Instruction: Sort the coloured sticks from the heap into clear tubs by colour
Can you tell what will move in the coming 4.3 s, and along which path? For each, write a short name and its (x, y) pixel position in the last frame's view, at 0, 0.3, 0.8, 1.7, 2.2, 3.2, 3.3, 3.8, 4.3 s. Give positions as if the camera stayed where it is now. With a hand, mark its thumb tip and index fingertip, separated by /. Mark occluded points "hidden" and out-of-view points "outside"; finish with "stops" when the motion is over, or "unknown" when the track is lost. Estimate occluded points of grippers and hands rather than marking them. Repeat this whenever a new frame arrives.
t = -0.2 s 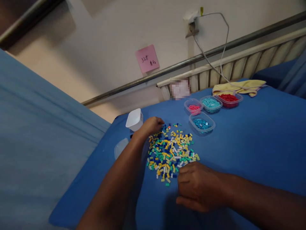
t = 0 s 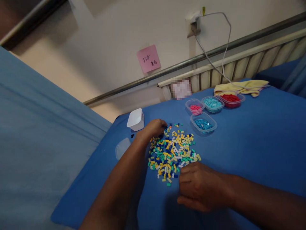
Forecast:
left hand: (162, 130)/(167, 127) (163, 131)/(167, 127) (162, 136)/(166, 130) (166, 135)/(168, 131) (163, 135)/(166, 130) (164, 134)/(166, 132) (164, 134)/(167, 131) (164, 134)/(167, 132) (166, 129)/(164, 126)

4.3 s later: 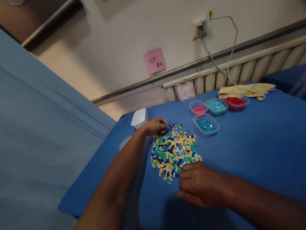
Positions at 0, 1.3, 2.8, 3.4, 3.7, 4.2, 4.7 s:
left hand: (169, 129)/(167, 126) (177, 123)/(177, 123) (165, 133)/(168, 133) (183, 126)/(183, 126) (199, 117)/(201, 114) (155, 133)/(156, 135) (158, 133)/(158, 134)

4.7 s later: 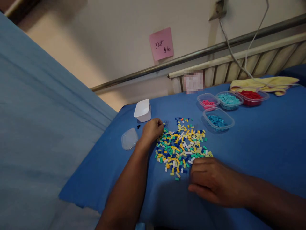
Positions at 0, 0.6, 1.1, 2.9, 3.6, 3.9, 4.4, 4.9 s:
left hand: (162, 126)/(162, 126) (207, 113)/(209, 110) (171, 138)/(169, 129) unknown
right hand: (191, 190)/(203, 192) (188, 186)/(197, 186) (189, 190)/(199, 189) (199, 151)/(196, 155) (199, 151)/(197, 155) (198, 151)/(197, 155) (198, 151)/(197, 155) (196, 150)/(200, 157)

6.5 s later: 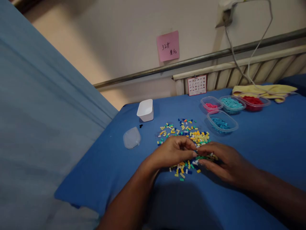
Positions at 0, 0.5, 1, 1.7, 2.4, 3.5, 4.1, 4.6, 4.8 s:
heap of mixed coloured sticks: (184, 138) (184, 138) (190, 145) (183, 147) (177, 149) (182, 143) (179, 148) (178, 143) (177, 145)
small blue stick: (197, 152) (203, 148) (219, 122) hidden hidden hidden hidden hidden hidden
left hand: (198, 154)/(194, 151) (204, 151)/(203, 152) (194, 150)/(183, 132) (170, 125)/(171, 122) (160, 121)/(164, 121) (147, 117)/(161, 117) (152, 116)/(165, 118) stops
right hand: (202, 161)/(197, 155) (208, 150)/(205, 147) (223, 127)/(217, 124) (201, 164)/(192, 144) (182, 147)/(184, 150) (170, 185)/(160, 170) (185, 152)/(178, 142) (184, 171)/(175, 150) (172, 152)/(168, 138)

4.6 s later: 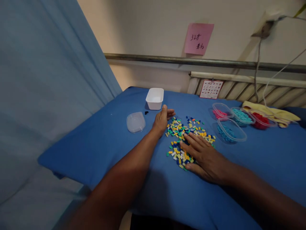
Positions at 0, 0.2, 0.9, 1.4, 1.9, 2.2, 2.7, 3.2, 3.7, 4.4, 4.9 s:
heap of mixed coloured sticks: (185, 138) (182, 140) (184, 139) (192, 137) (196, 136) (195, 138) (194, 137) (192, 138) (190, 137) (188, 137) (188, 140)
left hand: (165, 104)/(175, 112) (165, 104)/(175, 112) (168, 106)/(177, 113) (181, 122)/(183, 119) (180, 112)/(183, 115) (172, 108)/(177, 114) (166, 106)/(175, 113) (171, 107)/(179, 114) (169, 107)/(176, 113) (178, 112)/(180, 115) (174, 111)/(179, 115)
right hand: (185, 166)/(179, 144) (175, 145)/(173, 131) (191, 149)/(186, 136) (199, 175)/(187, 158) (198, 183)/(185, 159) (184, 199)/(172, 164) (168, 181)/(164, 152) (215, 169)/(212, 161) (206, 141)/(204, 141) (198, 140)/(199, 129) (186, 121)/(187, 119)

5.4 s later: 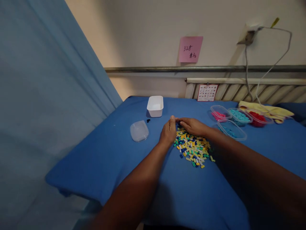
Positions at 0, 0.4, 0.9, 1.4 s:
heap of mixed coloured sticks: (193, 146) (192, 144) (198, 137) (195, 133)
small pink stick: hidden (207, 135) (244, 122) (239, 125)
left hand: (173, 116)/(179, 119) (178, 117)/(182, 121) (218, 163)/(212, 140) (217, 154)/(217, 146)
right hand: (180, 123)/(177, 125) (213, 140)/(203, 136) (250, 126)/(240, 122) (242, 129)/(232, 125)

